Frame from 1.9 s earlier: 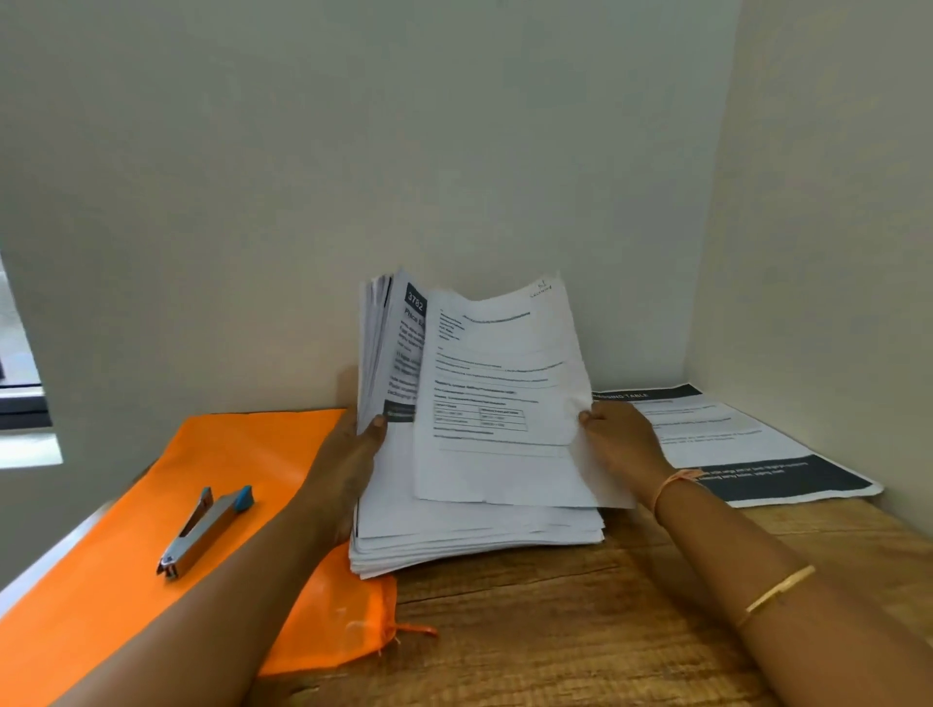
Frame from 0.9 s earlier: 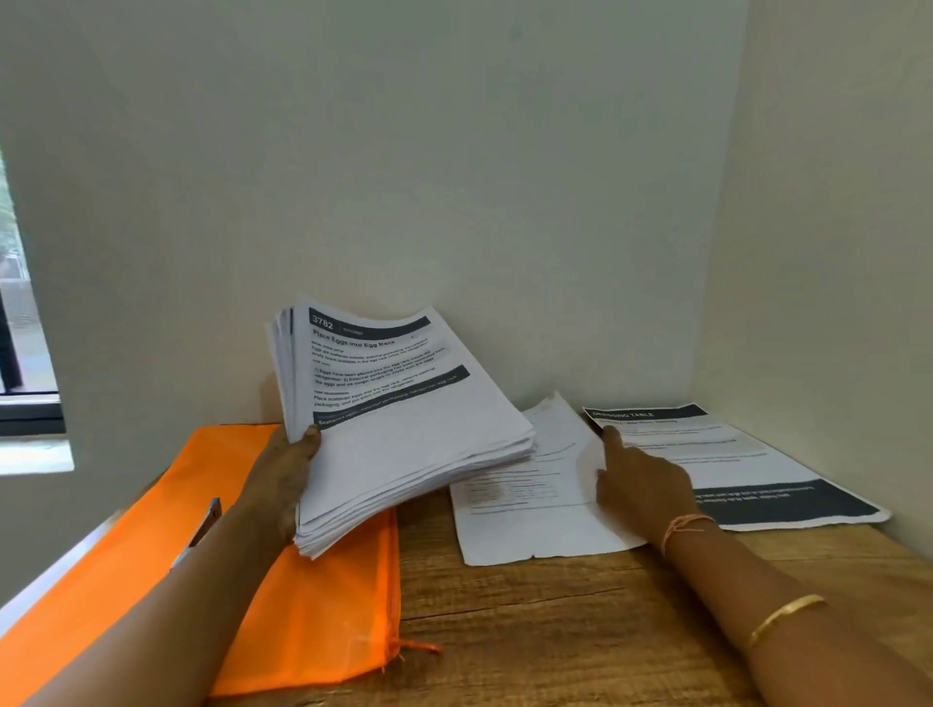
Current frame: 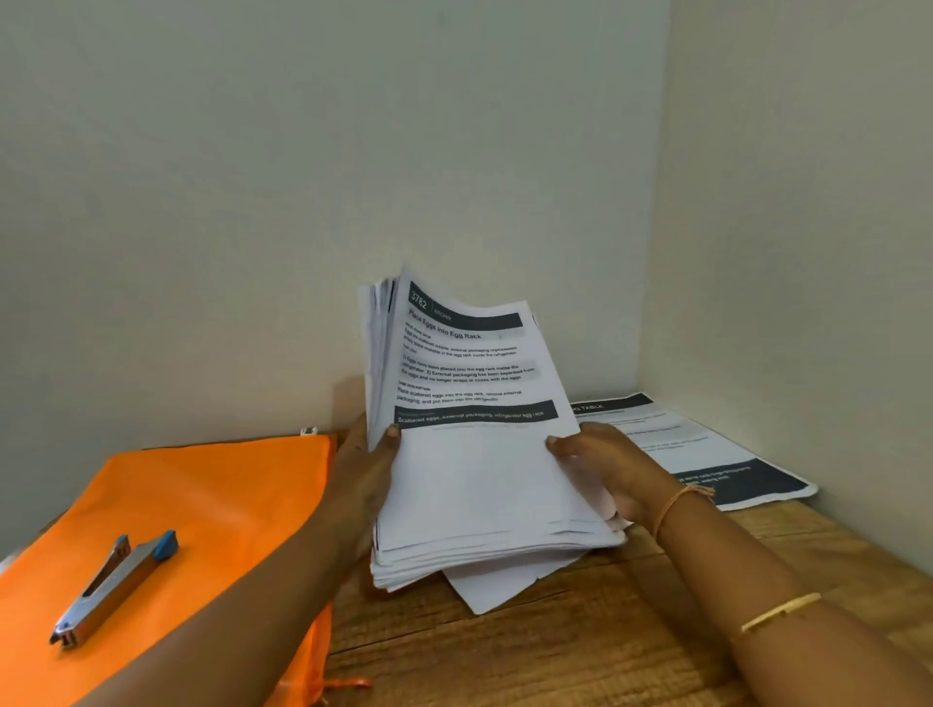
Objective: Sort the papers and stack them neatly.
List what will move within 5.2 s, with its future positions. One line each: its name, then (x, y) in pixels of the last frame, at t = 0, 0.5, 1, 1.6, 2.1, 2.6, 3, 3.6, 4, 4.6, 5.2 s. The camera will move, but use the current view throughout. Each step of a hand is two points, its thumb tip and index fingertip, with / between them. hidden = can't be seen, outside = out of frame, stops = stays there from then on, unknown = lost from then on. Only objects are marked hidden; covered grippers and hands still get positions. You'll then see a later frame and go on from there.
thick stack of papers: (474, 459) (462, 491) (458, 468) (459, 470) (413, 414) (438, 459) (472, 473) (308, 603) (308, 629) (328, 642) (328, 642)
white form with small table: (507, 579) (507, 579) (507, 579) (507, 579) (503, 512) (500, 534) (490, 519) (460, 471) stops
egg rack instruction sheet: (478, 423) (502, 404) (629, 468) (656, 447) stops
spray bottle instruction sheet: hidden (411, 448) (460, 458) (462, 458) (418, 403) (439, 450) (471, 459) (291, 597) (312, 596) (399, 542) (450, 528)
left hand: (398, 419)/(393, 400) (381, 428)/(380, 414) (372, 439)/(365, 425) (373, 438)/(366, 426) (338, 425)/(337, 422) (353, 435)/(347, 428) (382, 436)/(382, 424) (242, 503)/(238, 482) (305, 512)/(286, 450) (370, 559)/(313, 476) (379, 561)/(344, 492)
right hand: (545, 439)/(545, 441) (582, 416)/(574, 432) (673, 441)/(712, 414) (627, 427)/(649, 417) (553, 467)/(546, 472) (555, 452)/(543, 444) (530, 442)/(518, 440) (438, 503)/(428, 491) (457, 488)/(476, 507) (504, 454)/(520, 476) (537, 480)/(536, 481)

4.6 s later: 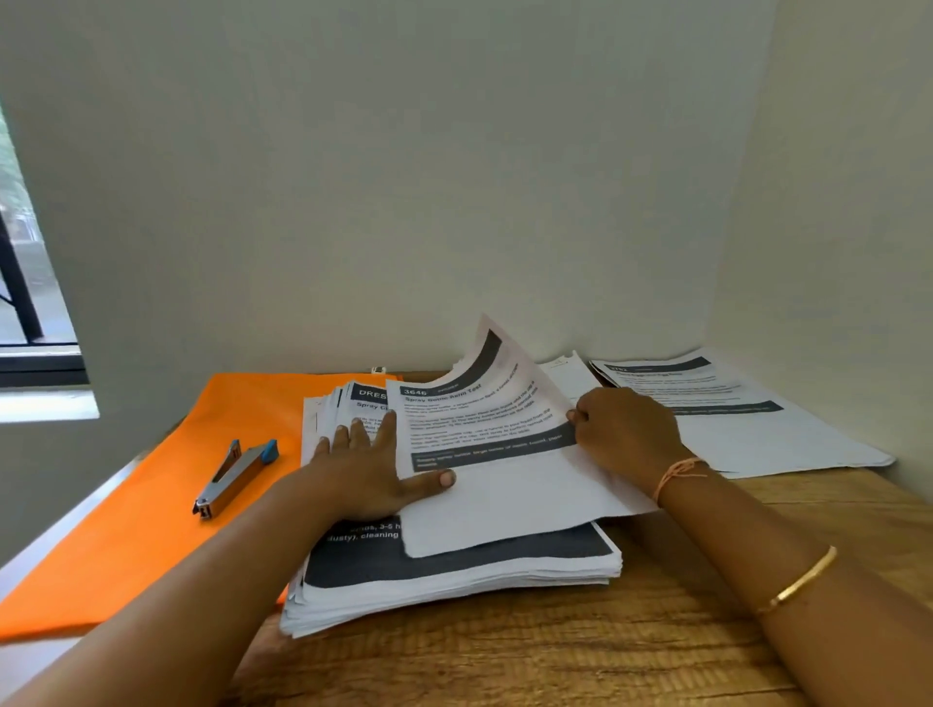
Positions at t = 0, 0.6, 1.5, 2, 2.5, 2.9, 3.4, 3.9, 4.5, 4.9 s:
spray bottle instruction sheet: (496, 452) (537, 448) (703, 414) (734, 411) (771, 398) stops
Dressing Table spray cleaning sheet: (372, 539) (372, 539) (372, 539) (372, 539) (460, 474) (470, 460) (526, 402) (595, 387) (529, 405) (501, 410)
Dressing Table makeup sheet: hidden hidden hidden hidden hidden hidden (414, 496) (445, 480) (402, 451) (367, 433)
left hand: (449, 478)/(392, 406) (454, 482)/(419, 423) (476, 478)/(435, 434) (451, 477)/(433, 436) (458, 475)/(407, 401) (414, 440)/(378, 357) (363, 401)/(364, 383) (380, 440)/(336, 392) (333, 393)/(328, 409) (333, 358)/(334, 375)
right hand: (571, 400)/(585, 422) (600, 429)/(598, 430) (636, 440)/(664, 420) (647, 397)/(670, 383) (506, 444)/(515, 400) (542, 416)/(542, 418) (615, 380)/(602, 382) (689, 402)/(666, 399) (615, 396)/(603, 396) (593, 396)/(581, 394)

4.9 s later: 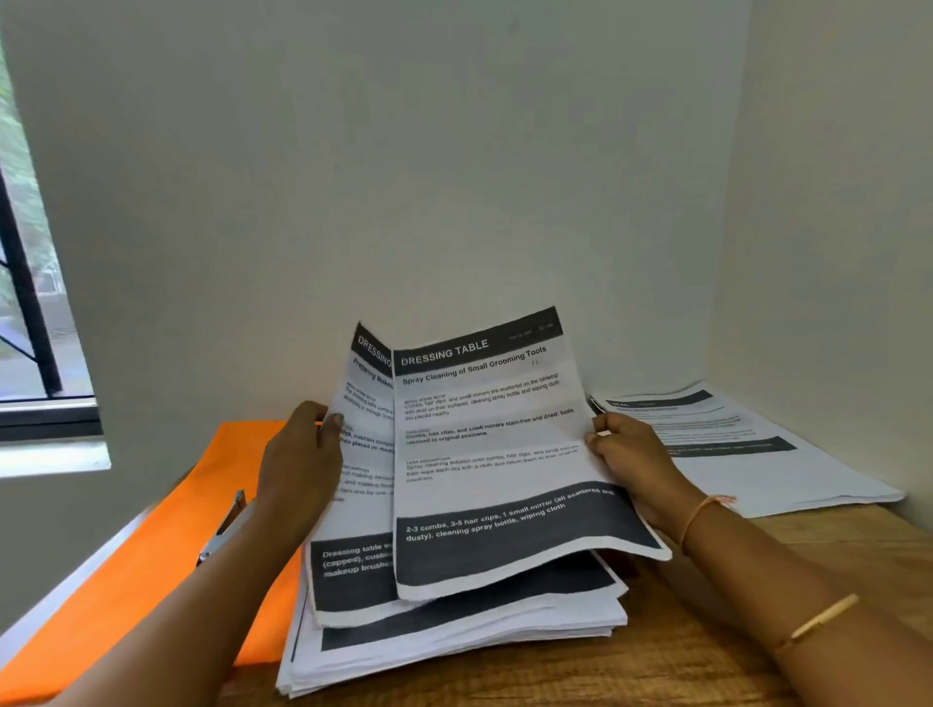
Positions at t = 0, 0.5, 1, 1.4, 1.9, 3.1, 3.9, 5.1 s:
Dressing Table spray cleaning sheet: (499, 455) (463, 468) (581, 393) (616, 373) (578, 392) (470, 475) (611, 431) (709, 455)
Dressing Table makeup sheet: (367, 481) (440, 625) hidden hidden hidden hidden hidden hidden
Dressing Table nail polish sheet: (452, 612) (452, 612) (452, 612) (449, 521) (450, 516) (456, 630) hidden hidden
left hand: (335, 408)/(336, 424) (390, 437)/(379, 410) (359, 438)/(330, 402) (384, 488)/(338, 429) (363, 487)/(333, 444) (395, 432)/(381, 411) (381, 478)/(335, 422) (375, 476)/(384, 448)
right hand: (591, 437)/(578, 436) (540, 439)/(543, 433) (657, 431)/(644, 425) (669, 440)/(660, 429) (646, 445)/(640, 438) (549, 438)/(549, 442) (684, 438)/(677, 428) (720, 398)/(726, 398)

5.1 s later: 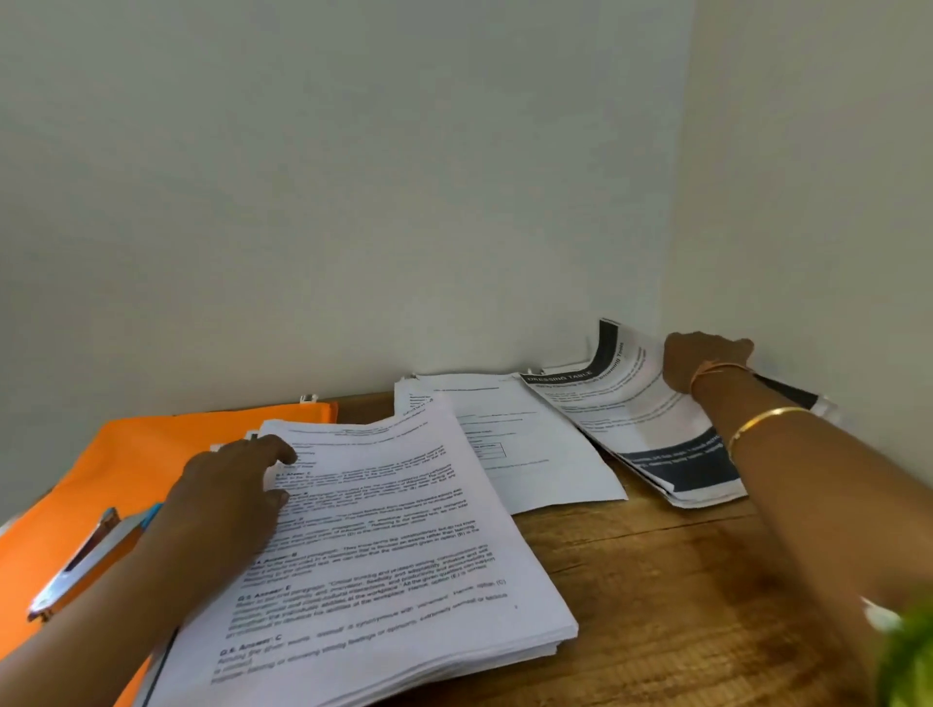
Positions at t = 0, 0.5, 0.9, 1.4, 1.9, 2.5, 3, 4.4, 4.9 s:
Dressing Table spray cleaning sheet: (663, 423) (667, 416) (664, 414) (677, 414) (679, 413) (698, 419) stops
printed answer sheet: (372, 532) (372, 532) (372, 532) (372, 532) (372, 532) (383, 539) (370, 533) (527, 466) (534, 471)
left hand: (285, 476)/(296, 442) (366, 479)/(352, 455) (369, 483)/(353, 451) (357, 477)/(339, 451) (343, 472)/(327, 448) (323, 478)/(302, 438) (304, 478)/(265, 387) (316, 495)/(256, 427) (277, 481)/(242, 434)
right hand: (674, 360)/(679, 360) (679, 374)/(685, 353) (577, 375)/(609, 372) (573, 401)/(609, 377) (560, 380)/(569, 371) (435, 458)/(451, 429) (425, 472)/(448, 420) (606, 420)/(593, 419) (612, 415)/(604, 424)

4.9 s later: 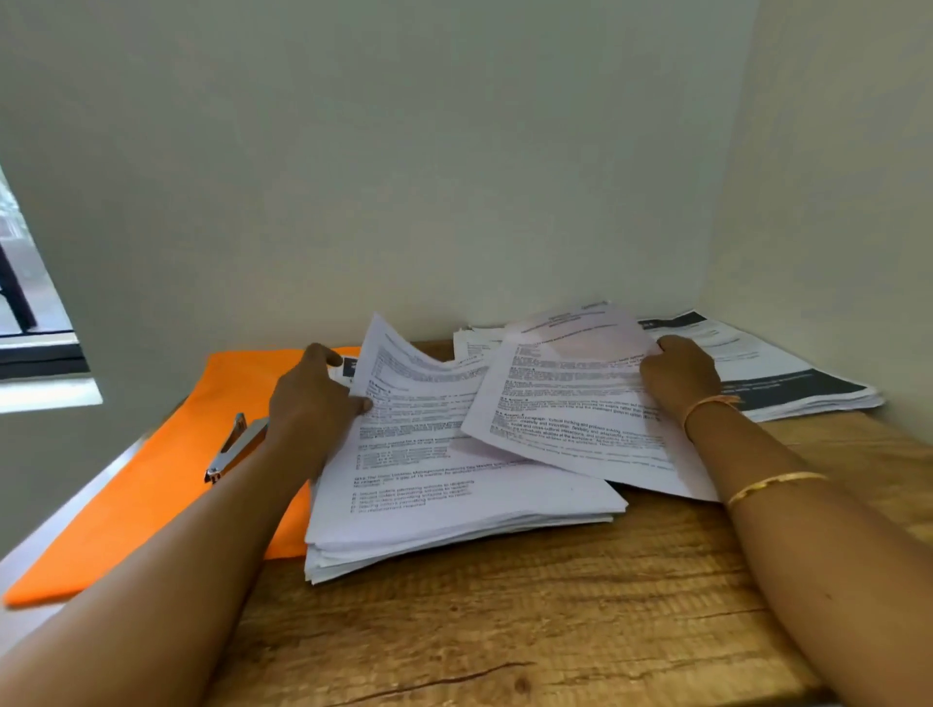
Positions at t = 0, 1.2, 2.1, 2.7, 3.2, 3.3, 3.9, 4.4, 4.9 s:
printed answer sheet: (586, 401) (516, 391) (547, 383) (621, 302) (555, 300) (553, 300) hidden hidden hidden
printed multiple-choice sheet: (430, 437) (384, 409) (398, 391) (360, 343) (458, 392) (457, 394) (507, 361) (606, 316) (611, 316)
printed sheet with grid diagram: hidden hidden (431, 452) (431, 452) (431, 452) (431, 452) (431, 452) (457, 438) (450, 433)
left hand: (371, 398)/(339, 359) (368, 348)/(337, 291) (319, 355)/(321, 325) (281, 348)/(265, 323) (361, 340)/(359, 307) (360, 337)/(356, 307) (349, 331)/(334, 314) (384, 407)/(334, 358) (362, 398)/(338, 372)
right hand: (657, 359)/(648, 366) (598, 329)/(584, 332) (622, 368)/(604, 359) (686, 342)/(678, 318) (538, 355)/(523, 340) (535, 353)/(519, 345) (583, 352)/(565, 338) (684, 343)/(669, 339) (692, 336)/(677, 327)

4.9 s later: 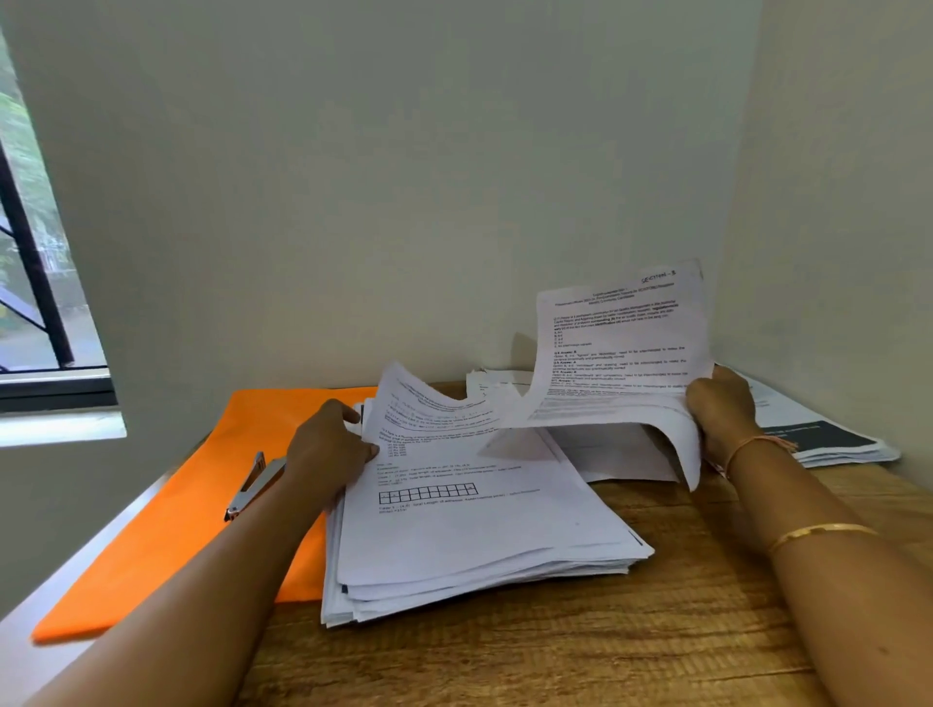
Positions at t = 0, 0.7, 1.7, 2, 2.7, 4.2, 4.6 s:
thick stack of papers: (466, 518) (466, 518) (465, 515) (458, 510) (451, 520) (454, 553) (454, 553)
printed multiple-choice sheet: (620, 364) (661, 388) (639, 397) (594, 424) (565, 415) (599, 405) (599, 405)
printed sheet with grid diagram: (464, 484) (449, 479) (478, 492) (469, 488) (446, 485) (434, 476) (456, 414)
left hand: (376, 441)/(354, 415) (382, 418)/(363, 379) (512, 441)/(530, 446) (496, 432)/(517, 431) (466, 411)/(478, 397) (361, 405)/(345, 360) (367, 354)/(363, 346)
right hand: (700, 386)/(686, 376) (744, 376)/(729, 373) (677, 372)/(671, 366) (585, 422)/(606, 365) (532, 471)/(551, 429) (482, 477)/(486, 412) (531, 377)/(543, 365)

